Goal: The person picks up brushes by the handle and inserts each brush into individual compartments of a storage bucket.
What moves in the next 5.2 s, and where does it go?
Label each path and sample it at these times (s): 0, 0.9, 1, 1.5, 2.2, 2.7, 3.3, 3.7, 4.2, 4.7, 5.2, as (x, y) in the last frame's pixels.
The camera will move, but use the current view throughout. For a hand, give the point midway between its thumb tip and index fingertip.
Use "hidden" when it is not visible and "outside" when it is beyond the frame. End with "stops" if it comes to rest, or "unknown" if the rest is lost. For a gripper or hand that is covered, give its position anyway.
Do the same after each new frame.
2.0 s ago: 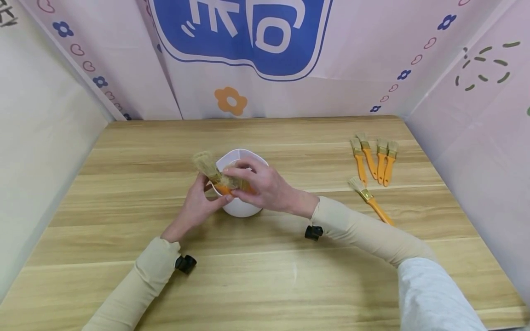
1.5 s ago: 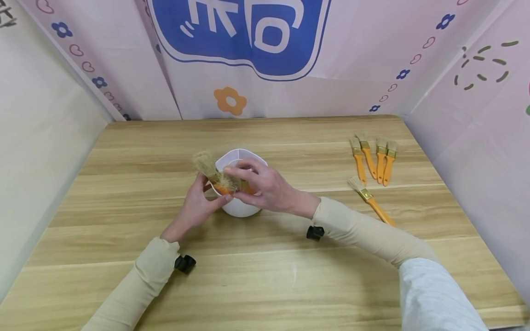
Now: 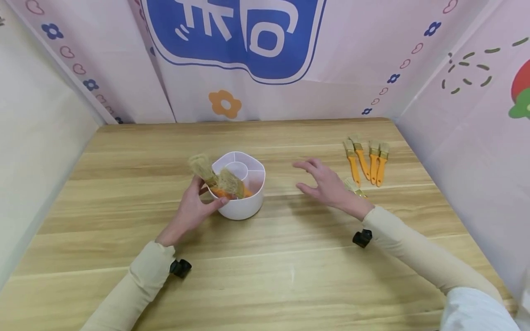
orange-handled paintbrush: (360, 194) (360, 194) (360, 194) (367, 212) (364, 208) (359, 203) (350, 194) (344, 187) (334, 181) (315, 171) (296, 163)
right hand: (287, 175) (335, 181) (338, 181) (341, 185) (342, 180) (335, 173) (332, 164) (325, 155) (316, 146) (302, 139) (288, 135)

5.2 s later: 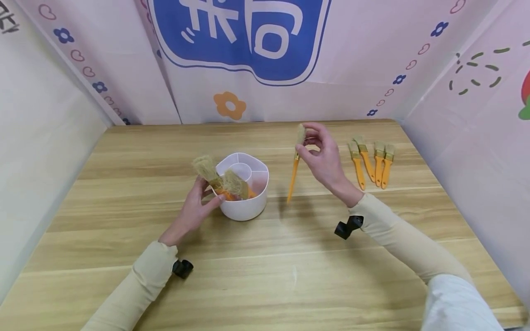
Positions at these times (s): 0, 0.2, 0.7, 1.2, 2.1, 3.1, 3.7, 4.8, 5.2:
orange-handled paintbrush: (296, 164) (287, 161) (275, 153) (267, 151) (254, 172) (251, 178) (250, 179) stops
right hand: (292, 136) (285, 134) (277, 127) (271, 125) (245, 163) (239, 171) (237, 173) (286, 167) (309, 160)

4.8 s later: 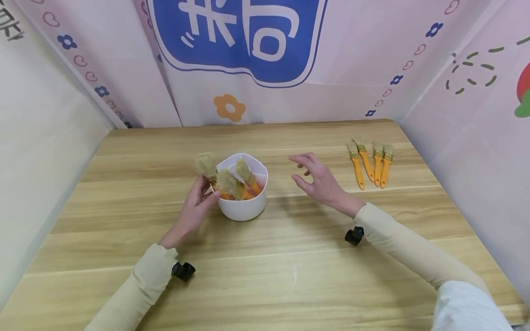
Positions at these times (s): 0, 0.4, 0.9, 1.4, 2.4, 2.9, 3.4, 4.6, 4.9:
right hand: (284, 167) (307, 161) (335, 150) (343, 146) stops

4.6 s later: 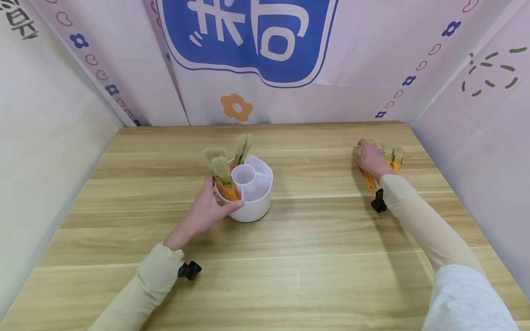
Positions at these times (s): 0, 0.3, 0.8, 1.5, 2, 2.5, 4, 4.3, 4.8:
orange-handled paintbrush: (365, 171) (367, 171) (365, 169) (358, 171) (353, 174) (346, 175) (322, 177) (318, 175) (313, 169)
right hand: (351, 150) (353, 150) (355, 148) (353, 147) (346, 150) (341, 152) (317, 151) (312, 147) (307, 143)

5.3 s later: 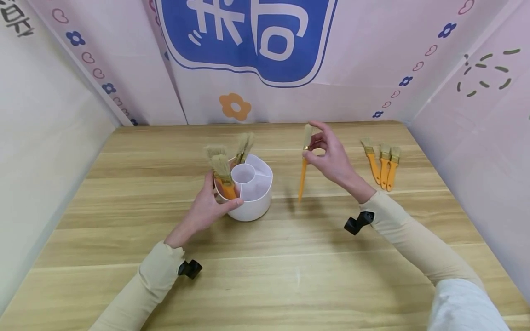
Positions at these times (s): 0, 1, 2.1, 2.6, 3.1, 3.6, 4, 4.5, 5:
orange-handled paintbrush: (305, 162) (292, 151) (275, 135) (262, 132) (252, 133) (244, 142) (240, 152) (237, 161) (235, 163)
right hand: (298, 138) (285, 126) (270, 108) (257, 104) (247, 106) (235, 117) (228, 129) (224, 140) (224, 152)

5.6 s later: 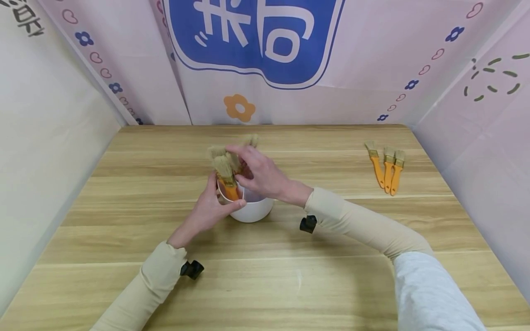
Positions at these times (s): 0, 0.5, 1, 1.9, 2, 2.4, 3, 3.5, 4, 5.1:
right hand: (224, 162) (224, 162) (234, 154) (262, 147) (266, 146) (287, 140) (308, 139) (321, 138) (330, 138) (356, 140)

